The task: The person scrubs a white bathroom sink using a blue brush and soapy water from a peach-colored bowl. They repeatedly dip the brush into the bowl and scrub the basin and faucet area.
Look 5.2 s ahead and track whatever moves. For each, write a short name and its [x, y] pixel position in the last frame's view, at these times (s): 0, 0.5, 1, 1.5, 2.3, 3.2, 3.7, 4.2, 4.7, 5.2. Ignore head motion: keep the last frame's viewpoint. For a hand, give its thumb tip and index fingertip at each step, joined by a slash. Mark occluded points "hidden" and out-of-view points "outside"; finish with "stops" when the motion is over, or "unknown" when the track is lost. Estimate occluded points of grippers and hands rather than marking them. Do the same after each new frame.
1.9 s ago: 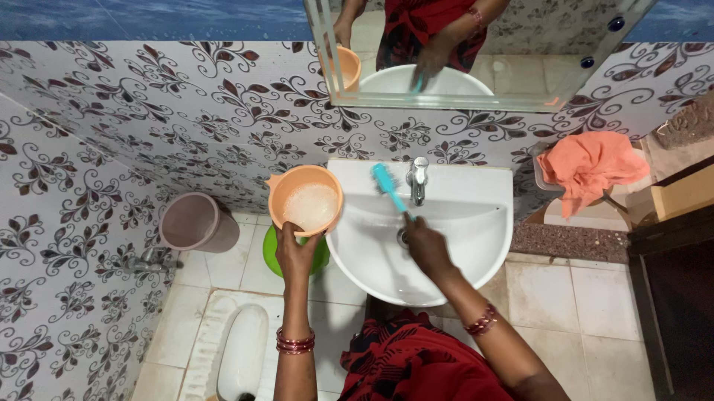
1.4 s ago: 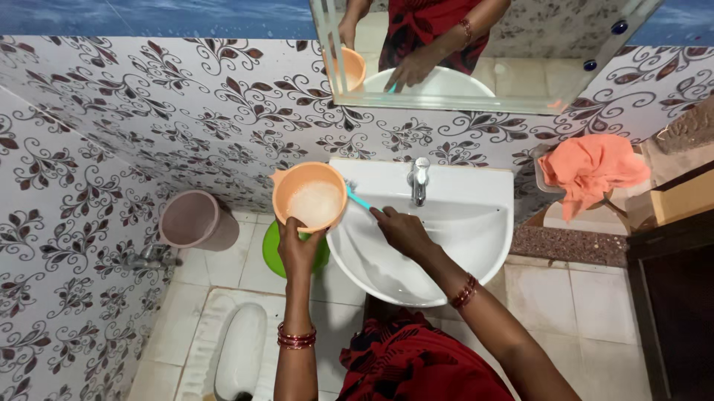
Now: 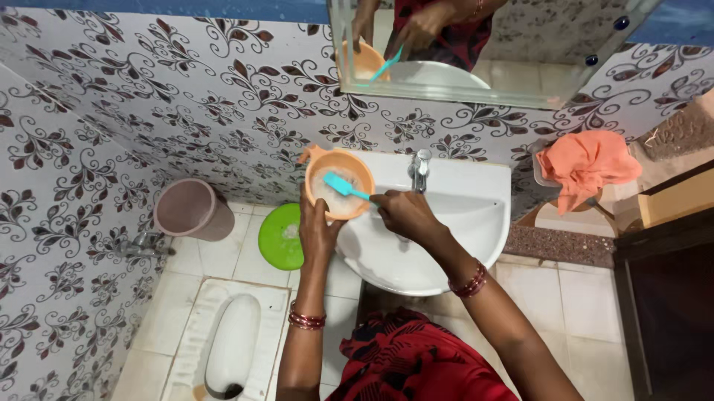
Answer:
peach plastic bowl with spout: [339, 185] [331, 182] [316, 186] [317, 187] [315, 187] [318, 186] [316, 186] [323, 183] [347, 152] [349, 149]
turquoise scrub brush: [351, 192] [401, 161] [363, 168] [404, 177] [372, 165] [390, 173] [362, 171] [399, 180] [420, 197] [383, 148]
left hand: [345, 216]/[326, 206] [342, 212]/[319, 209] [330, 216]/[310, 217] [331, 218]/[312, 218] [330, 217]/[309, 217] [330, 217]/[311, 217] [329, 218]/[309, 218] [334, 214]/[314, 214] [354, 184]/[334, 179] [355, 180]/[336, 172]
right hand: [383, 211]/[372, 200] [431, 187]/[428, 172] [390, 194]/[380, 181] [415, 213]/[412, 195] [398, 195]/[389, 181] [408, 213]/[399, 192] [390, 197]/[381, 184] [414, 219]/[409, 200] [445, 231]/[438, 213] [413, 181]/[407, 165]

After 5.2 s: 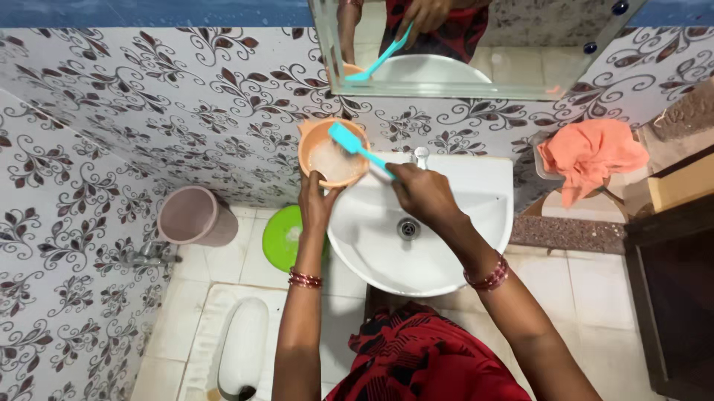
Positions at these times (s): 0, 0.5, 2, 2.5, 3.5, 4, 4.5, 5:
turquoise scrub brush: [364, 153] [357, 166] [380, 237] [402, 231] [378, 246] [373, 237] [383, 237] [389, 237]
right hand: [396, 184]/[389, 168] [381, 182]/[378, 174] [392, 262]/[391, 250] [416, 262]/[410, 248] [396, 270]/[393, 256] [389, 261]/[386, 248] [398, 261]/[395, 249] [404, 263]/[401, 249]

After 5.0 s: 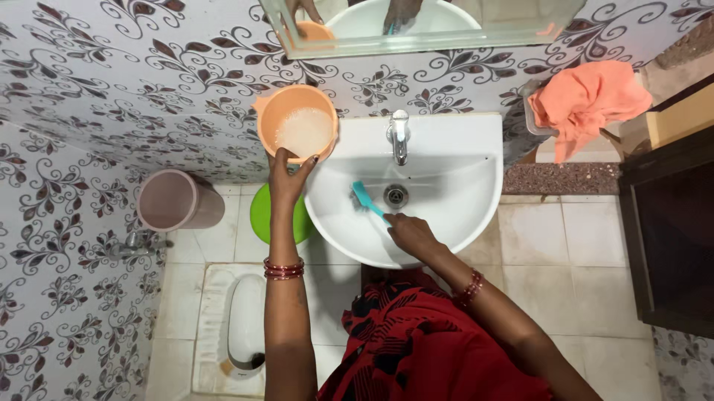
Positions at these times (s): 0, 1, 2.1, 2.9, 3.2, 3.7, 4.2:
turquoise scrub brush: [373, 206] [360, 202] [394, 247] [388, 226] [420, 247] [425, 247] [381, 233]
right hand: [391, 231]/[386, 217] [374, 227]/[370, 213] [426, 265]/[414, 251] [410, 248]/[402, 234] [453, 262]/[443, 249] [459, 260]/[447, 249] [409, 250]/[399, 237]

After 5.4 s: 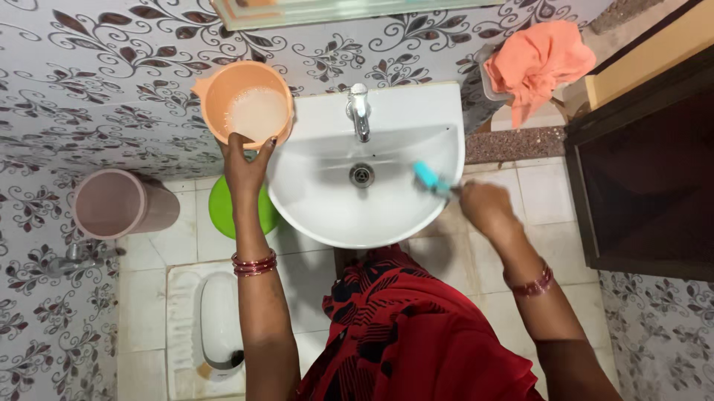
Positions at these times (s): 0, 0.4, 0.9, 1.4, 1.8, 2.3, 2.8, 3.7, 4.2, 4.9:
turquoise scrub brush: [438, 184] [416, 202] [413, 162] [422, 165] [385, 195] [402, 212] [394, 215] [412, 173] [407, 174] [421, 215]
right hand: [465, 196]/[461, 197] [444, 208]/[433, 206] [436, 170]/[428, 168] [441, 175]/[432, 169] [416, 206]/[403, 199] [441, 216]/[429, 210] [436, 217]/[425, 212] [425, 189]/[430, 190] [428, 201]/[416, 187] [470, 218]/[450, 211]

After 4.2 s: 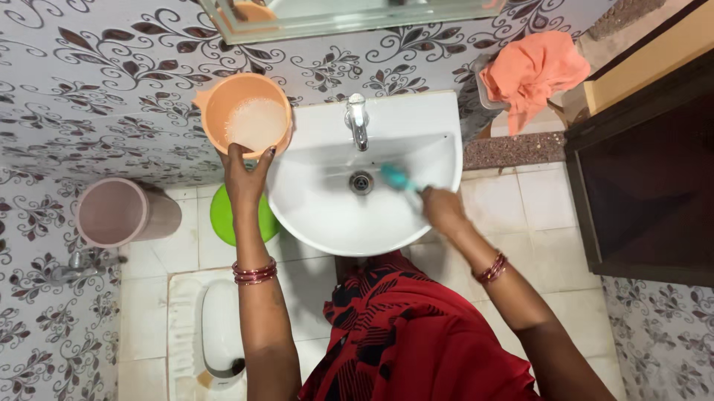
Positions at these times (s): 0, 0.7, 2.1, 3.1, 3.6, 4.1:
turquoise scrub brush: [406, 183] [420, 223] [424, 167] [411, 178] [355, 163] [271, 121]
right hand: [428, 209]/[415, 195] [469, 226]/[448, 219] [442, 187]/[437, 177] [428, 197]/[427, 192] [411, 191]/[395, 173] [313, 135]/[293, 125]

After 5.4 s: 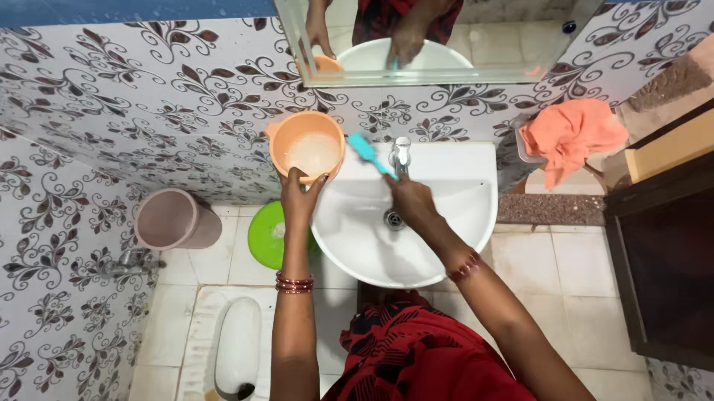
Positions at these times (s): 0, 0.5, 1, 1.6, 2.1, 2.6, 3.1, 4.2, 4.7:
turquoise scrub brush: [374, 159] [384, 178] [435, 217] [490, 179] [479, 171] [461, 168] [439, 171] [455, 194] [446, 191]
right hand: [401, 194]/[386, 177] [404, 217]/[395, 198] [463, 263]/[454, 234] [496, 225]/[498, 206] [489, 211]/[487, 192] [474, 206]/[471, 202] [455, 211]/[453, 202] [468, 239]/[467, 221] [459, 238]/[458, 218]

